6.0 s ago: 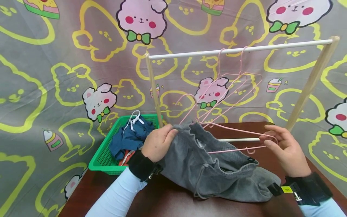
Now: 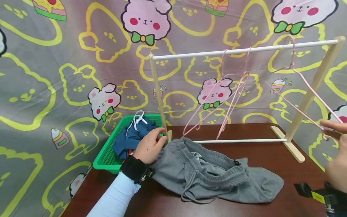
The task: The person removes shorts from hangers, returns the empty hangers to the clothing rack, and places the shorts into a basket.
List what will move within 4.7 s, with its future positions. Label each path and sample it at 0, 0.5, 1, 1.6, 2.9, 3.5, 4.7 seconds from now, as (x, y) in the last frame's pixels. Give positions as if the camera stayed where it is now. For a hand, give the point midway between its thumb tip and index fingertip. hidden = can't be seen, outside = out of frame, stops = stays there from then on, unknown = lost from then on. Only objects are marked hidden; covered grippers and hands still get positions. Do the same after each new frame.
gray drawstring shorts: (213, 174) (213, 174) (213, 174) (213, 174) (213, 174) (213, 174) (205, 171)
pink clothes hanger: (298, 99) (286, 102) (276, 103) stops
left hand: (166, 133) (166, 133) (164, 134) (148, 141) unknown
right hand: (335, 123) (317, 128) (305, 136) (294, 142) (269, 151) (227, 160) (194, 176)

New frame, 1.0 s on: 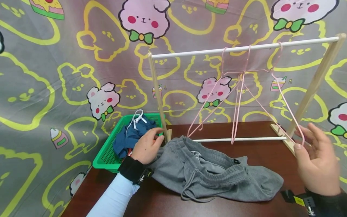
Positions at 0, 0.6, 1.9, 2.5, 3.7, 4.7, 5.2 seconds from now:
gray drawstring shorts: (213, 172) (213, 172) (213, 172) (213, 172) (204, 169) (189, 169) (171, 162)
left hand: (163, 133) (148, 141) unknown
right hand: (304, 134) (293, 140) (269, 149) (226, 159) (193, 175) (185, 162) (172, 147)

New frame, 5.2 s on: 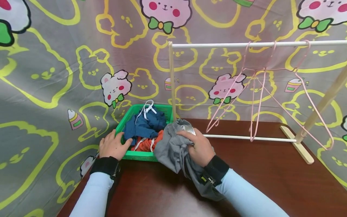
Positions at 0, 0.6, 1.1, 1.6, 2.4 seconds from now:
gray drawstring shorts: (182, 154) (152, 124) (141, 96) (145, 114) (148, 129)
right hand: (184, 139) (162, 108) (151, 74) (153, 91) (155, 113)

